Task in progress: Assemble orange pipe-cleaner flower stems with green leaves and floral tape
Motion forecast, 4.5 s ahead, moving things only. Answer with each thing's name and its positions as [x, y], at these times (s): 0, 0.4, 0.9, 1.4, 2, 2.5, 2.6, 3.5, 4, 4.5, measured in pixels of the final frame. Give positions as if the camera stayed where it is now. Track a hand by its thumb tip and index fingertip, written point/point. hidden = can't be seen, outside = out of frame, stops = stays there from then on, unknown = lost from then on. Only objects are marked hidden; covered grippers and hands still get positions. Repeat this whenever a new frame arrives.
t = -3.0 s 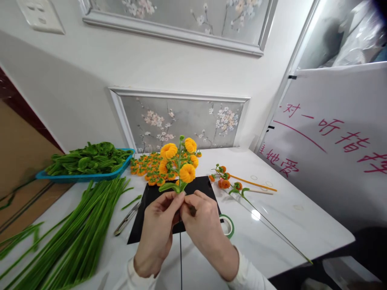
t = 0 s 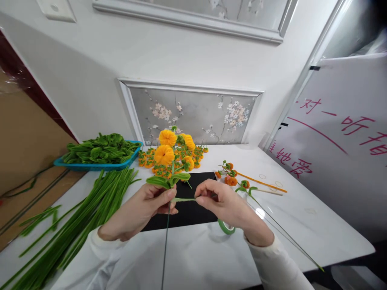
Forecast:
orange pipe-cleaner flower stem with green leaves: [170, 192] [164, 194] [164, 200] [170, 204] [181, 212] [178, 217] [178, 217] [187, 215] [189, 212] [192, 212]
green floral tape roll: [227, 224] [223, 225] [238, 223] [240, 217] [244, 218] stops
left hand: [179, 192]/[179, 196] [170, 193]/[171, 200] [170, 199]/[171, 207] [175, 203]/[175, 209] [187, 213]/[187, 226] [184, 218]/[185, 224] [184, 217]/[183, 222] [187, 213]/[192, 214] [195, 230]/[195, 240] [195, 222]/[196, 229]
right hand: [199, 200]/[197, 201] [219, 219]/[205, 214] [236, 216]/[224, 221] [242, 227]/[237, 226] [190, 224]/[189, 220] [178, 229]/[185, 228] [179, 230]/[185, 231] [188, 222]/[190, 230] [188, 220]/[187, 224] [190, 219]/[192, 224]

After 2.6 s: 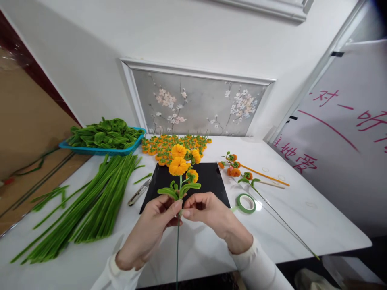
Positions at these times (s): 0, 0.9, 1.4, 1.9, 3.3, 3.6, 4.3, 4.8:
orange pipe-cleaner flower stem with green leaves: [180, 201] [189, 199] [191, 197] [194, 197] [181, 189] [179, 184] [184, 196] [185, 199]
left hand: [186, 201]/[184, 206] [189, 198]/[194, 200] [197, 214]/[196, 223] [197, 206]/[198, 214] [188, 187]/[185, 199] [185, 182]/[185, 191] [189, 194]/[188, 201] [193, 206]/[189, 196]
right hand: [181, 213]/[187, 215] [190, 206]/[192, 214] [191, 205]/[189, 208] [193, 203]/[194, 208] [188, 199]/[182, 204] [193, 196]/[190, 202] [193, 210]/[196, 220] [191, 213]/[193, 220]

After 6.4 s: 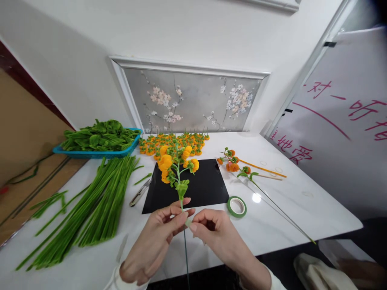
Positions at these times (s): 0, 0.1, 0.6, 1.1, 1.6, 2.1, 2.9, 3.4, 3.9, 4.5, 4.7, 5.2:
orange pipe-cleaner flower stem with green leaves: [181, 204] [181, 204] [184, 204] [184, 204] [187, 205] [187, 203] [187, 204] [192, 179] [189, 173] [187, 170] [185, 168] [195, 166]
green floral tape roll: [236, 207] [236, 207] [236, 207] [236, 207] [236, 207] [236, 207] [236, 207] [238, 207] [236, 204] [232, 210] [226, 214] [231, 214]
left hand: [188, 211]/[187, 220] [188, 210]/[187, 222] [194, 216]/[192, 221] [192, 214]/[194, 222] [194, 217]/[194, 217] [193, 214]/[195, 213] [193, 222]/[191, 212] [197, 187]/[197, 186] [195, 178]/[192, 179] [193, 175]/[195, 176] [192, 175]/[194, 174] [197, 175]/[199, 178]
right hand: [190, 224]/[193, 233] [190, 224]/[193, 233] [191, 226]/[192, 233] [191, 226]/[192, 233] [193, 225]/[194, 233] [195, 224]/[194, 231] [195, 226]/[196, 234] [198, 193]/[197, 199] [193, 183]/[194, 189] [191, 182]/[196, 181] [192, 181]/[196, 180] [193, 163]/[197, 170]

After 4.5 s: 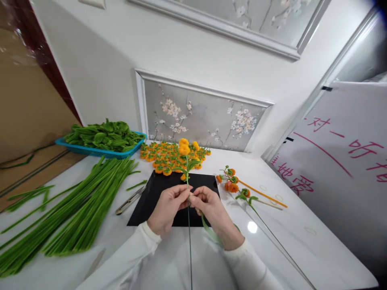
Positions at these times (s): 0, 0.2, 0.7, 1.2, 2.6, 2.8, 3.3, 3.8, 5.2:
orange pipe-cleaner flower stem with green leaves: [187, 182] [186, 179] [196, 179] [189, 175] [183, 172] [183, 171] [199, 172] [180, 167] [178, 169]
green floral tape roll: [231, 236] [223, 239] [228, 240] [224, 243] [218, 239] [219, 237] [219, 238] [210, 231] [207, 232]
left hand: [193, 189]/[194, 190] [192, 188]/[193, 188] [197, 189]/[198, 193] [188, 181]/[186, 192] [187, 179]/[187, 180] [188, 181]/[189, 180] [201, 187]/[195, 194] [183, 174]/[182, 185] [187, 176]/[185, 180]
right hand: [190, 195]/[195, 196] [190, 195]/[194, 195] [194, 176]/[198, 184] [187, 183]/[184, 183] [185, 190]/[183, 180] [189, 185]/[186, 177] [196, 172]/[193, 181] [184, 183]/[182, 184] [183, 186]/[189, 183]

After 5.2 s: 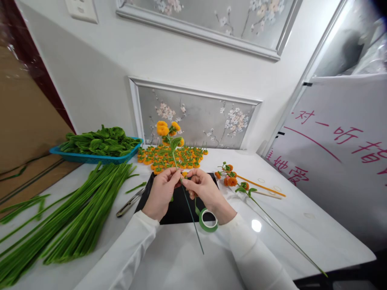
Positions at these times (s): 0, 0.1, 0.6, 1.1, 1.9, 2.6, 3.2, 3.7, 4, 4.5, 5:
orange pipe-cleaner flower stem with green leaves: [177, 164] [176, 164] [179, 164] [176, 166] [173, 166] [173, 156] [180, 159] [174, 160] [174, 161] [174, 161] [177, 159]
green floral tape roll: [209, 220] [208, 220] [209, 219] [209, 218] [210, 218] [212, 213] [210, 212] [208, 218] [208, 215] [208, 219] [207, 216]
left hand: [185, 170]/[184, 175] [185, 170]/[184, 176] [184, 169]/[188, 171] [185, 171]/[182, 164] [185, 172]/[183, 163] [186, 168]/[180, 167] [186, 167]/[187, 163] [182, 169]/[187, 164] [186, 172]/[186, 163] [183, 170]/[187, 162] [184, 172]/[183, 169]
right hand: [183, 180]/[188, 178] [182, 181]/[188, 182] [183, 183]/[193, 192] [184, 186]/[182, 193] [185, 183]/[181, 190] [183, 178]/[182, 182] [185, 180]/[184, 185] [184, 186]/[181, 193] [184, 183]/[182, 190] [183, 193]/[181, 196] [180, 188]/[179, 190]

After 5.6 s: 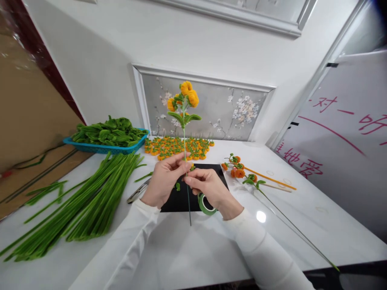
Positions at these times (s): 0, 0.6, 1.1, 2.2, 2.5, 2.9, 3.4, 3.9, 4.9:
orange pipe-cleaner flower stem with green leaves: [184, 145] [181, 145] [173, 145] [174, 143] [176, 140] [174, 139] [172, 136] [163, 138] [157, 143]
left hand: [192, 163]/[191, 153] [189, 160]/[192, 151] [188, 162]/[185, 149] [185, 162]/[188, 150] [190, 162]/[188, 153] [185, 161]/[186, 152] [186, 162]/[187, 149] [185, 159]/[184, 156] [178, 156]/[179, 145]

